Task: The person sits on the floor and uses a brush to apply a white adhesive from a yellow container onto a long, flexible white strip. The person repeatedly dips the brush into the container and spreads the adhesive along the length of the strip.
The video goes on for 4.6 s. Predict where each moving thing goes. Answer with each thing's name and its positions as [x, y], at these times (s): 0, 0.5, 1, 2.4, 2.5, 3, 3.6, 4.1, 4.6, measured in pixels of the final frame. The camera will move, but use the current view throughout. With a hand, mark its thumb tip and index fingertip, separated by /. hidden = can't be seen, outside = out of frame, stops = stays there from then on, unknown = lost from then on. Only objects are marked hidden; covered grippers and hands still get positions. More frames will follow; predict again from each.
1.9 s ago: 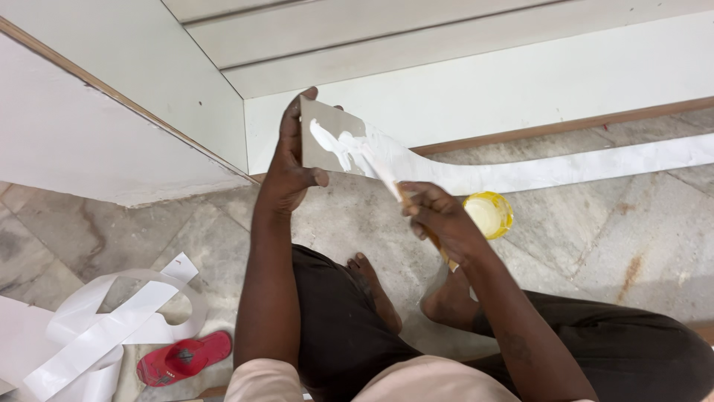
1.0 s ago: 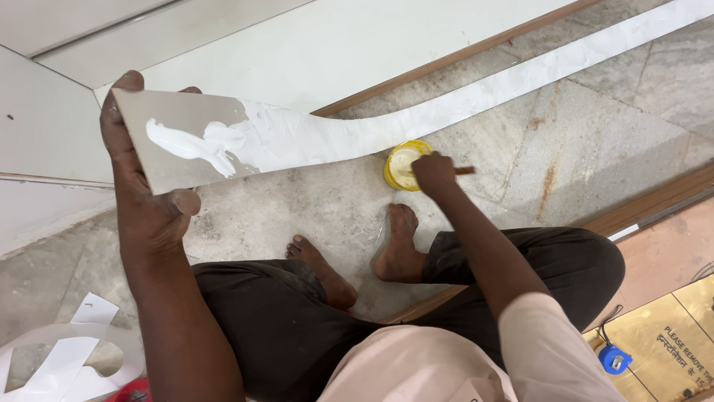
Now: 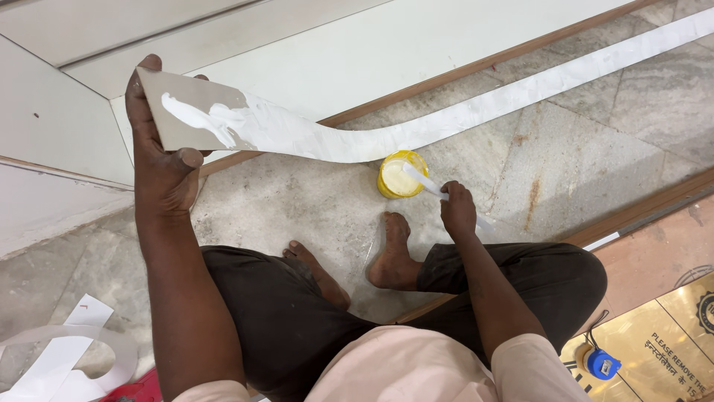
long white laminate strip: [404, 136] [404, 137] [410, 136] [382, 142] [384, 140] [375, 139] [385, 138] [392, 135] [387, 143]
flat glue applicator stick: [445, 199] [437, 195] [437, 205] [323, 148] [326, 145] [305, 208] [321, 196] [326, 215] [308, 224]
left hand: [192, 159]/[150, 70] [194, 156]/[150, 64] [197, 159]/[152, 65] [202, 180]/[156, 83] [210, 176]/[162, 85] [221, 168]/[161, 85] [257, 177]/[193, 98] [242, 188]/[179, 134] [219, 193]/[203, 176]
right hand: [444, 204]/[446, 191] [441, 202]/[440, 195] [441, 204]/[433, 203] [325, 153]/[299, 133] [328, 155]/[315, 130] [297, 200]/[295, 197] [315, 197]/[311, 173] [318, 211]/[314, 194] [303, 220]/[299, 205]

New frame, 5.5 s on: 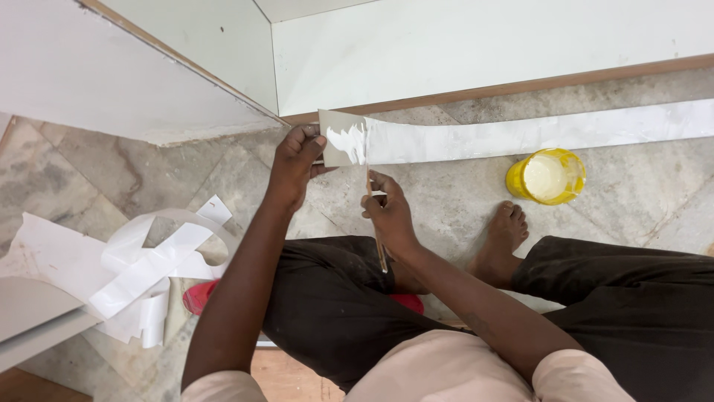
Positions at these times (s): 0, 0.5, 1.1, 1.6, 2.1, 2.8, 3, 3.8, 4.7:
long white laminate strip: [519, 135] [519, 135] [521, 138] [520, 138] [514, 138] [514, 155] [514, 153] [516, 155] [511, 160]
flat glue applicator stick: [373, 201] [380, 185] [379, 179] [371, 181] [364, 161] [389, 175] [388, 184] [384, 177] [363, 180]
right hand: [362, 197]/[369, 172] [372, 182]/[379, 158] [371, 172]/[376, 151] [361, 179]/[362, 151] [357, 161]/[357, 135] [382, 177]/[389, 151] [376, 185]/[381, 161] [374, 177]/[379, 155] [348, 178]/[354, 149]

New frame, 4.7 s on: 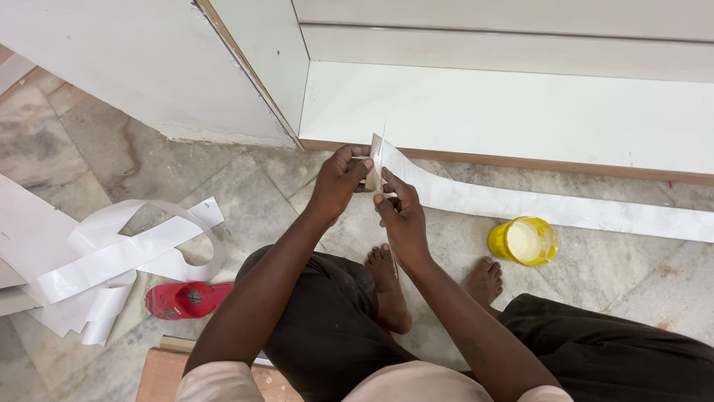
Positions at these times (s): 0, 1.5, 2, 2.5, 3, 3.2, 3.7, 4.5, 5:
long white laminate strip: [527, 205] [521, 203] [513, 203] [509, 194] stops
flat glue applicator stick: [389, 201] [413, 195] [388, 205] [373, 195] [372, 189] [371, 190] [370, 188] [382, 198] [364, 178]
left hand: [369, 162]/[371, 153] [362, 155]/[361, 140] [341, 139]/[346, 136] [330, 134]/[349, 144] [327, 129]/[353, 143] [327, 130]/[353, 143] [323, 127]/[354, 140] [317, 122]/[351, 135] [307, 122]/[349, 135]
right hand: [377, 197]/[385, 172] [409, 204]/[417, 178] [385, 210]/[391, 189] [370, 202]/[376, 182] [367, 198]/[375, 177] [364, 192]/[366, 167] [359, 193]/[362, 169] [380, 209]/[377, 186] [365, 191]/[356, 170]

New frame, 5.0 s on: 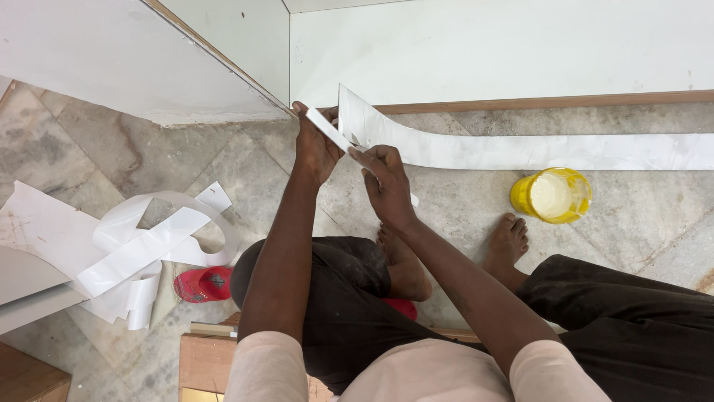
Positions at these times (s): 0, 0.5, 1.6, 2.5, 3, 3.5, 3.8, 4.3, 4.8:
flat glue applicator stick: [361, 157] [384, 155] [357, 175] [404, 180] [380, 183] [365, 182] [355, 181] [371, 186] [367, 200]
left hand: [293, 103]/[343, 109] [296, 104]/[346, 110] [324, 100]/[353, 107] [331, 100]/[354, 109] [327, 99]/[354, 107] [327, 101]/[354, 106] [325, 100]/[356, 110] [321, 101]/[356, 110] [317, 100]/[353, 108]
right hand: [364, 171]/[351, 150] [381, 168]/[383, 143] [345, 179]/[364, 160] [399, 176]/[406, 162] [374, 187]/[378, 172] [357, 187]/[363, 165] [346, 185]/[355, 157] [360, 192]/[367, 171] [361, 208]/[363, 188]

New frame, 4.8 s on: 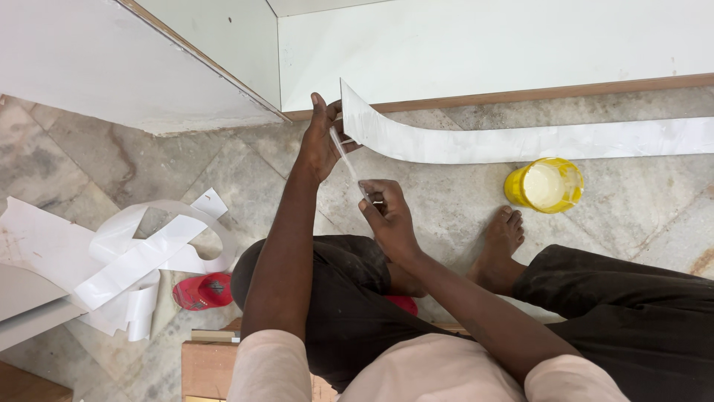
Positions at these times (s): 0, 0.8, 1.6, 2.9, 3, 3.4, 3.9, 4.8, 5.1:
flat glue applicator stick: [365, 194] [387, 221] [399, 183] [387, 179] [387, 180] [397, 187] [397, 199] [379, 170] [396, 160]
left hand: [311, 96]/[347, 104] [323, 94]/[346, 99] [343, 94]/[352, 98] [347, 97]/[354, 100] [346, 98]/[353, 100] [344, 97]/[350, 98] [346, 99]/[354, 99] [329, 94]/[352, 102] [325, 94]/[350, 102]
right hand: [359, 203]/[361, 183] [383, 226]/[386, 214] [396, 179]/[392, 172] [382, 182]/[387, 168] [382, 185]/[387, 171] [391, 191]/[397, 179] [391, 188]/[396, 178] [376, 177]/[379, 165] [393, 169]/[396, 156]

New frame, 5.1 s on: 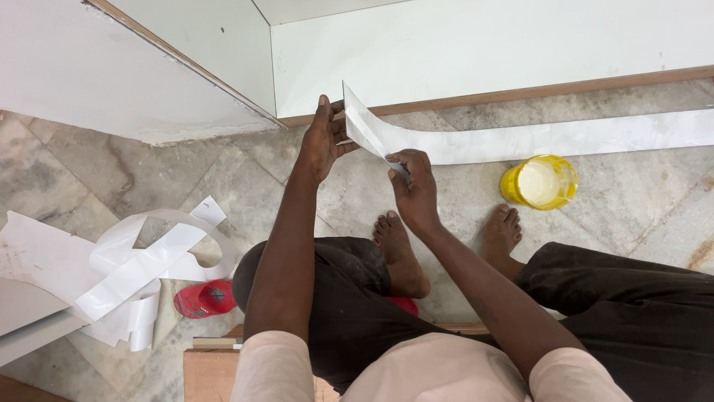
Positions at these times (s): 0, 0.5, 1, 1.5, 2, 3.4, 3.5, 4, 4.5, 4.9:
long white laminate strip: [517, 142] [521, 140] [518, 142] [518, 141] [517, 140] [542, 150] [543, 149] [546, 148] [549, 146] [535, 149]
flat glue applicator stick: [393, 162] [370, 155] [398, 125] [405, 115] [389, 115] [603, 216] [599, 217] [567, 209] [592, 211] [592, 211]
right hand: [390, 170]/[393, 158] [371, 167]/[366, 159] [399, 137]/[392, 125] [411, 127]/[407, 116] [399, 122]/[390, 113] [591, 209]/[592, 205] [585, 212]/[585, 207] [560, 196]/[577, 176] [519, 223]/[539, 159] [516, 215]/[545, 151]

